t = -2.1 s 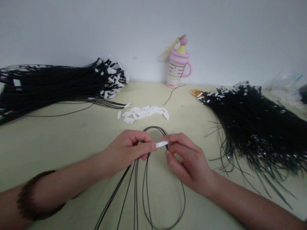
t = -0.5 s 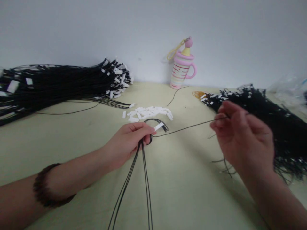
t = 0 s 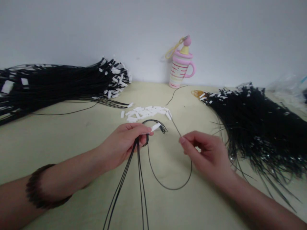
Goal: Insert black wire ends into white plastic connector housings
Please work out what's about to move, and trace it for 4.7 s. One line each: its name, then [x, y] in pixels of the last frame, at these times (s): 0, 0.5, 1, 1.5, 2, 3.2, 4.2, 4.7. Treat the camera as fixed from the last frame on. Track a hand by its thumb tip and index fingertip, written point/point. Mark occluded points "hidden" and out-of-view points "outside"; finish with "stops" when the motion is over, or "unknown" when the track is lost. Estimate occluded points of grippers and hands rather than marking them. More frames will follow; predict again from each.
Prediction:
black wire bundle with white connector housings: [155, 128] [154, 127] [154, 127] [166, 149] [166, 147] [158, 130] [155, 129] [155, 130]
left hand: [153, 130]/[152, 136] [152, 130]/[148, 136] [152, 129]/[151, 136] [163, 151]/[158, 160] [162, 147]/[156, 157] [156, 132]/[154, 142] [153, 131]/[151, 138] [153, 132]/[151, 141]
right hand: [184, 142]/[185, 148] [179, 155]/[181, 164] [180, 154]/[182, 163] [176, 159]/[173, 162] [175, 157]/[170, 156] [150, 164]/[154, 175] [245, 99]/[236, 97] [166, 153]/[173, 165]

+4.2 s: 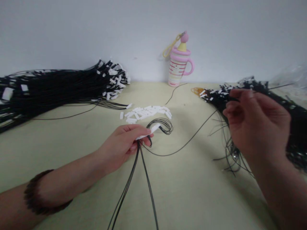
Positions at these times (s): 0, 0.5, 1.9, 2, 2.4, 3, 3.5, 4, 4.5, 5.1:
black wire bundle with white connector housings: [154, 129] [154, 130] [154, 128] [154, 127] [155, 127] [155, 127] [155, 127] [158, 131] [164, 139] [165, 141]
left hand: [153, 131]/[151, 138] [153, 132]/[151, 141] [153, 130]/[149, 141] [153, 130]/[149, 140] [152, 130]/[150, 139] [152, 130]/[150, 139] [153, 131]/[151, 141] [156, 136]/[153, 148] [161, 143]/[158, 155] [162, 146]/[159, 157]
right hand: [246, 93]/[236, 92] [166, 152]/[174, 165] [163, 145]/[166, 149] [162, 145]/[165, 149] [164, 143]/[164, 146] [164, 143]/[164, 148] [163, 145]/[163, 149] [166, 148]/[167, 154] [167, 154]/[165, 163] [167, 154]/[163, 159]

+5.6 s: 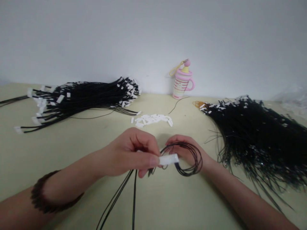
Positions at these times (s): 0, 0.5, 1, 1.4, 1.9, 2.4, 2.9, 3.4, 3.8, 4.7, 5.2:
black wire bundle with white connector housings: [166, 160] [162, 138] [159, 134] [160, 133] [159, 133] [158, 133] [158, 133] [159, 134] [162, 137] [160, 128] [165, 145]
left hand: [161, 155]/[157, 161] [160, 140]/[157, 148] [159, 136]/[158, 142] [159, 136]/[158, 143] [158, 136]/[158, 142] [157, 136]/[157, 141] [157, 136]/[158, 141] [158, 136]/[157, 142] [159, 140]/[157, 147] [156, 133]/[155, 139] [162, 147]/[160, 153]
right hand: [170, 147]/[167, 145] [156, 165]/[158, 168] [152, 167]/[151, 172] [146, 164]/[153, 175] [154, 161]/[154, 167] [161, 156]/[161, 156] [246, 101]/[236, 101] [171, 145]/[169, 146] [165, 148]/[165, 153] [164, 153]/[163, 156] [183, 134]/[182, 126]

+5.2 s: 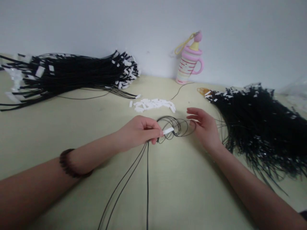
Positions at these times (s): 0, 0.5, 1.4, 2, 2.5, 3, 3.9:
black wire bundle with white connector housings: [167, 131] [165, 122] [160, 117] [163, 119] [164, 121] [165, 121] [169, 128]
left hand: [165, 134]/[162, 140] [162, 124]/[159, 132] [158, 119]/[157, 124] [160, 122]/[156, 130] [161, 124]/[158, 131] [161, 125]/[159, 131] [162, 129]/[161, 135]
right hand: [187, 121]/[187, 112] [155, 153]/[156, 159] [265, 89]/[270, 84] [170, 136]/[168, 141] [168, 135]/[165, 139] [168, 133]/[168, 137] [168, 140]/[166, 139]

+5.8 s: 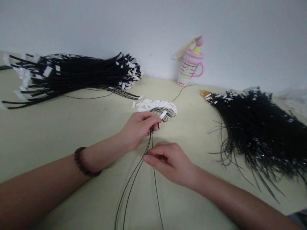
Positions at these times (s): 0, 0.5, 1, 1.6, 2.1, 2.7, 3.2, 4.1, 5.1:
black wire bundle with white connector housings: [163, 116] [162, 114] [162, 114] [162, 116] [164, 120] [167, 123] [168, 127] [167, 127] [155, 97]
left hand: [162, 119]/[161, 124] [162, 118]/[161, 122] [159, 118]/[158, 121] [161, 120]/[159, 122] [162, 123]/[159, 128] [164, 126]/[160, 132] [163, 131]/[161, 137] [165, 131]/[161, 137] [154, 105]/[153, 110]
right hand: [146, 162]/[152, 170] [147, 153]/[154, 164] [160, 148]/[160, 147] [256, 88]/[235, 94] [175, 134]/[171, 140] [172, 136]/[171, 143] [169, 137]/[168, 143] [170, 136]/[168, 139] [171, 139]/[166, 139]

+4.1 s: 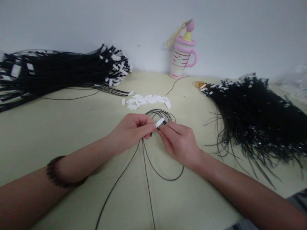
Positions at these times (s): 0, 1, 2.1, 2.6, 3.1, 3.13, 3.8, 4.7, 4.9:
black wire bundle with white connector housings: [159, 123] [141, 90] [147, 109] [149, 110] [154, 116] [154, 116] [157, 118] [160, 123] [158, 119]
left hand: [156, 127]/[153, 134] [139, 100]/[138, 106] [148, 113]/[149, 118] [147, 114]/[148, 117] [152, 120]/[153, 124] [153, 120]/[153, 125] [156, 123]/[155, 129] [156, 126]/[154, 134] [156, 123]/[153, 130]
right hand: [162, 133]/[161, 135] [162, 136]/[158, 137] [169, 142]/[157, 139] [228, 86]/[231, 87] [163, 131]/[158, 130] [163, 131]/[159, 130] [165, 133]/[162, 134] [162, 134]/[161, 137] [163, 131]/[159, 132]

